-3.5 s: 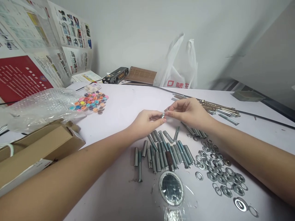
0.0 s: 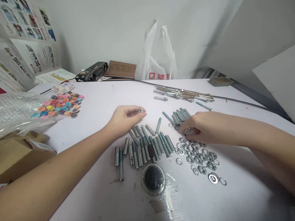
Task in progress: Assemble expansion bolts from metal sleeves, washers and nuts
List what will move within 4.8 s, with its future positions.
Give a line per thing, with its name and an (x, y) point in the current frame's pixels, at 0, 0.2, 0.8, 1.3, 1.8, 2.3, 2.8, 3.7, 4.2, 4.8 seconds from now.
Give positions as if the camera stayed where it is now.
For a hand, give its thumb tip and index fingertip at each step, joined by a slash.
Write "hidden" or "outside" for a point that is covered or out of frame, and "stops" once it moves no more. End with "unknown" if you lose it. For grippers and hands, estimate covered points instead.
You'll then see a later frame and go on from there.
expansion bolt with sleeve: (140, 112) (139, 112) (138, 110) (139, 111) (139, 110) (138, 110) (138, 111) (139, 111) (139, 112) (141, 106)
steel hex nut: (187, 132) (185, 131) (138, 108) (139, 109) (139, 109) (139, 108) (139, 109) (139, 110) (141, 109) (145, 102)
left hand: (148, 114)/(146, 115) (148, 114)/(146, 115) (144, 116)/(145, 119) (142, 114)/(143, 118) (144, 114)/(146, 117) (144, 113)/(145, 117) (145, 114)/(147, 115) (143, 117)/(147, 119) (142, 116)/(144, 116) (138, 108)/(141, 111)

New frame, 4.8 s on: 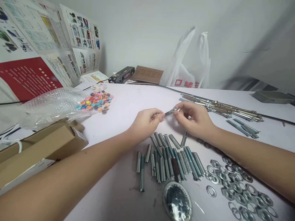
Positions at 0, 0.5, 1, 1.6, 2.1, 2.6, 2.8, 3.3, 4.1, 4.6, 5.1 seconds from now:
expansion bolt with sleeve: (169, 113) (168, 111) (166, 111) (166, 112) (167, 111) (170, 114) (175, 114) (251, 114) hidden hidden hidden
steel hex nut: (175, 110) (175, 109) (172, 111) (173, 113) (174, 112) (177, 115) (182, 113) (262, 117) hidden hidden hidden
threaded steel bolt: hidden hidden hidden hidden hidden hidden hidden (243, 126) (241, 124) (230, 134) (226, 117)
steel expansion sleeve: hidden hidden hidden hidden hidden hidden hidden (217, 132) (217, 132) (230, 139) (229, 134)
left hand: (165, 115)/(167, 118) (164, 113)/(164, 111) (162, 109)/(161, 110) (162, 108)/(161, 110) (161, 107)/(161, 110) (165, 113)/(167, 113) (169, 117)/(170, 116) (164, 113)/(164, 111) (164, 112)/(162, 115) (165, 114)/(163, 119) (166, 113)/(165, 118)
right hand: (174, 114)/(174, 114) (176, 109)/(177, 115) (174, 112)/(174, 111) (178, 109)/(172, 117) (172, 115)/(172, 110) (175, 109)/(183, 122) (176, 109)/(186, 120) (259, 103)/(265, 119) (242, 123)/(252, 130) (220, 134)/(252, 141) (219, 122)/(246, 129)

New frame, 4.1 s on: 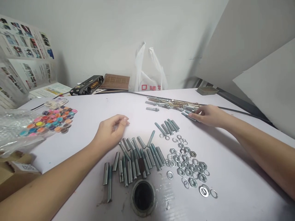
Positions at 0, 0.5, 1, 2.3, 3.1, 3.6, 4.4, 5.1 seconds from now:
threaded steel bolt: (189, 115) (180, 126) (171, 115) (128, 122) (129, 125) stops
steel expansion sleeve: (175, 125) (184, 129) (179, 126) (132, 115) (135, 122) (136, 127) (134, 125) (133, 125)
flat steel washer: hidden hidden hidden hidden hidden (157, 135) (131, 123) (132, 124)
left hand: (127, 119)/(128, 122) (129, 121)/(129, 125) (129, 120)/(131, 124) (135, 127)/(134, 132) (130, 126)/(133, 117) (132, 126)/(134, 124) (133, 131)/(137, 124) (134, 130)/(135, 126)
right hand: (189, 114)/(197, 118) (175, 127)/(194, 127) (169, 118)/(186, 120) (123, 118)/(126, 113) (131, 133)/(130, 129) (154, 135)/(159, 133) (132, 121)/(140, 124) (156, 126)/(167, 123)

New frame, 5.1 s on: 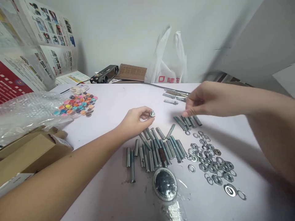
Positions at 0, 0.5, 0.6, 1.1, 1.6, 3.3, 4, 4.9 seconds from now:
small steel ring washer: (201, 133) (206, 134) (205, 134) (200, 133) (198, 132) (154, 111) (153, 113) hidden
steel hex nut: hidden hidden hidden hidden hidden hidden (191, 137) (154, 113)
right hand: (181, 117)/(192, 115) (206, 135)/(215, 139) (206, 135)/(210, 137) (201, 134)/(210, 141) (198, 127)/(213, 134) (204, 143)/(207, 145) (192, 141)/(200, 144) (159, 108)/(157, 114)

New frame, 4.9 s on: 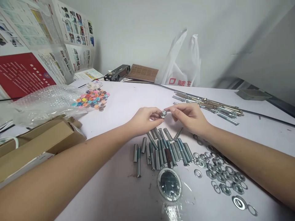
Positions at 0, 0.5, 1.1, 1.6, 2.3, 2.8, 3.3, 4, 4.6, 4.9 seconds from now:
threaded steel bolt: (162, 115) (161, 114) (161, 114) (161, 114) (162, 115) (180, 110) (232, 112) hidden hidden hidden
steel expansion sleeve: (161, 115) (160, 115) (161, 115) (161, 115) (161, 116) (179, 110) (231, 112) hidden hidden hidden
steel hex nut: (164, 113) (162, 113) (163, 113) (163, 113) (167, 113) (188, 108) (241, 113) hidden hidden hidden
threaded steel bolt: hidden hidden hidden hidden hidden hidden (226, 118) (224, 116) (210, 122) hidden
right hand: (170, 109)/(167, 115) (165, 115)/(158, 112) (175, 105)/(172, 110) (170, 113)/(164, 107) (170, 115)/(168, 111) (188, 104)/(193, 114) (243, 113)/(240, 122) (230, 117)/(241, 122) (208, 123)/(214, 127) (204, 127)/(204, 126)

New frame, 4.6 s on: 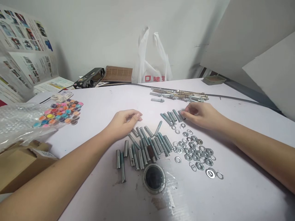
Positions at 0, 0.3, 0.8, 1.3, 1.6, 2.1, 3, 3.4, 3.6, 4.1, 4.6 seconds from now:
threaded steel bolt: (183, 112) hidden hidden hidden (177, 110) (184, 110) (150, 101) (133, 111) (133, 112) (130, 109) (133, 115)
steel expansion sleeve: (181, 115) (177, 115) (181, 116) (178, 116) (177, 116) (177, 113) (156, 98) (138, 100) (138, 103) (137, 104) (135, 113)
left hand: (141, 115)/(142, 119) (142, 116)/(143, 118) (141, 117)/(143, 118) (139, 118)/(143, 118) (139, 117)/(143, 118) (139, 117)/(143, 118) (138, 111)/(137, 112) (139, 116)/(137, 115) (140, 117)/(138, 116) (139, 116)/(139, 116) (142, 119)/(139, 113)
right hand: (181, 114)/(187, 116) (178, 118)/(179, 117) (179, 121)/(186, 120) unknown

